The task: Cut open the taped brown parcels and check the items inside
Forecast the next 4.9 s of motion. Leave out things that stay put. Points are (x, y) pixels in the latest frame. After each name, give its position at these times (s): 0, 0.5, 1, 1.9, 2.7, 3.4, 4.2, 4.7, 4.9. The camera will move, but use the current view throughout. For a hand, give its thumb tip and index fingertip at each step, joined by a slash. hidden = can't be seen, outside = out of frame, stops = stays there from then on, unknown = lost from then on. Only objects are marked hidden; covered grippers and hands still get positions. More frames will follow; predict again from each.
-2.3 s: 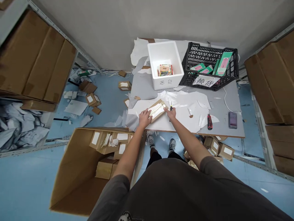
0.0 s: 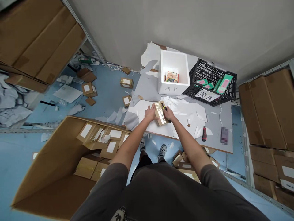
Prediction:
small taped brown cardboard parcel: (161, 114) (161, 114) (162, 112) (162, 114) (159, 117) (159, 117) (159, 116) (158, 119) (159, 119)
yellow and black utility knife: (167, 113) (162, 108) (169, 119) (180, 133) (176, 125) (176, 132) (177, 129) (181, 125) (182, 125)
left hand: (161, 119)/(157, 106) (163, 118)/(158, 106) (162, 119)/(157, 106) (161, 122)/(166, 119) (161, 127)/(166, 120) (161, 127)/(166, 120) (165, 119)/(168, 116) (166, 120)/(166, 118) (166, 120)/(167, 118)
right hand: (162, 109)/(163, 110) (158, 112)/(161, 107) (165, 124)/(166, 120) (177, 127)/(176, 129) (172, 124)/(173, 126) (170, 126)/(172, 128) (174, 125)/(174, 127) (173, 125)/(173, 123) (173, 125)/(173, 123)

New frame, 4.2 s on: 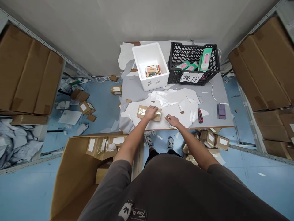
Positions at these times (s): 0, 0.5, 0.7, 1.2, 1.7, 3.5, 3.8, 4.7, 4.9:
yellow and black utility knife: (170, 120) (173, 115) (174, 115) (174, 114) (172, 114) (165, 124) (160, 112) (161, 109) (166, 111)
left hand: (156, 115)/(158, 111) (157, 115)/(158, 113) (157, 115)/(158, 113) (157, 115)/(158, 113) (157, 115)/(158, 113) (156, 115)/(156, 112) (144, 120)/(142, 114) (152, 119)/(152, 113) (153, 119)/(153, 113)
right hand: (166, 117)/(166, 119) (165, 118)/(166, 116) (165, 118)/(165, 116) (165, 117)/(165, 116) (164, 116)/(164, 115) (162, 116)/(163, 118) (154, 109)/(159, 108) (155, 105)/(158, 106) (161, 106)/(163, 109)

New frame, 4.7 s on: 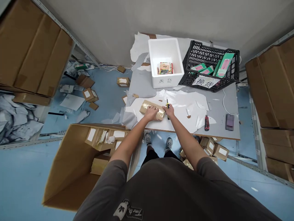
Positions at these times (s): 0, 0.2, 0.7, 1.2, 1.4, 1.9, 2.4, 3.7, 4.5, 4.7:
yellow and black utility knife: (168, 110) (173, 113) (171, 115) (174, 121) (173, 122) (174, 124) (175, 124) (175, 119) stops
left hand: (157, 119)/(158, 112) (158, 119)/(159, 112) (158, 119)/(159, 111) (158, 120)/(160, 110) (158, 121)/(160, 111) (160, 113)/(160, 110) (160, 111)/(161, 109) (159, 114)/(161, 106) (159, 115)/(161, 110) (159, 115)/(161, 110)
right hand: (163, 105)/(165, 105) (169, 107)/(170, 110) (166, 115)/(168, 117) (165, 116)/(169, 119) (164, 116)/(169, 119) (166, 118)/(169, 121) (170, 115)/(171, 120) (169, 118)/(169, 118) (167, 120)/(168, 119) (167, 120)/(168, 118)

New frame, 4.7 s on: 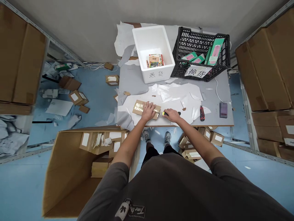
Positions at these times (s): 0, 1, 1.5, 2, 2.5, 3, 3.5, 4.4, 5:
small taped brown cardboard parcel: (147, 110) (146, 111) (147, 111) (141, 110) (135, 111) (139, 112) stops
yellow and black utility knife: (171, 114) (178, 112) stops
left hand: (154, 111)/(156, 106) (154, 111)/(154, 105) (155, 111)/(155, 104) (131, 107)/(132, 103) (135, 115)/(137, 112) (140, 125)/(140, 122) (144, 126)/(144, 125) stops
right hand: (162, 115)/(163, 113) (179, 104)/(178, 107) (162, 114)/(165, 111) (148, 102)/(151, 99) (138, 112)/(141, 102) (149, 109)/(151, 103) (141, 115)/(138, 108) (138, 115)/(140, 108) (136, 114)/(142, 103)

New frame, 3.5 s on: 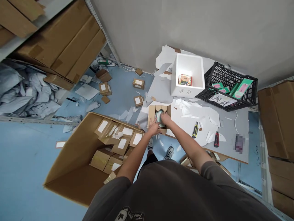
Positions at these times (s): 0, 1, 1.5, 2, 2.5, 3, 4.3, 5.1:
small taped brown cardboard parcel: (159, 118) (161, 117) (160, 116) (156, 113) (156, 111) stops
green and pink product box: (159, 117) (159, 114) (160, 115) (163, 113) (183, 118) (185, 123) stops
left hand: (161, 132)/(161, 131) (161, 130)/(161, 130) (161, 131)/(161, 130) (155, 128)/(154, 127) (153, 123)/(154, 122) (176, 128)/(178, 119) (183, 122)/(188, 121) (182, 127)/(186, 119)
right hand: (161, 120)/(160, 114) (158, 120)/(161, 115) (156, 118)/(163, 111) (162, 114)/(168, 108) (181, 119)/(184, 113) (180, 126)/(183, 119) (181, 128)/(184, 120) (183, 126)/(189, 115)

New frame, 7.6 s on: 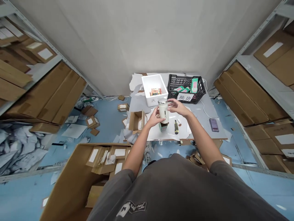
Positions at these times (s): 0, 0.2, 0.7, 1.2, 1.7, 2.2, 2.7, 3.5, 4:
left hand: (166, 119)/(160, 105) (164, 119)/(158, 103) (167, 120)/(156, 100) (166, 119)/(154, 100) (167, 117)/(155, 97) (168, 118)/(154, 97) (168, 119)/(157, 99) stops
right hand: (166, 111)/(166, 102) (167, 118)/(163, 106) (165, 119)/(165, 104) (164, 124)/(165, 104) (164, 126)/(165, 104) (162, 125)/(167, 104) (165, 126)/(169, 104) (164, 127)/(170, 106) (165, 128)/(170, 109)

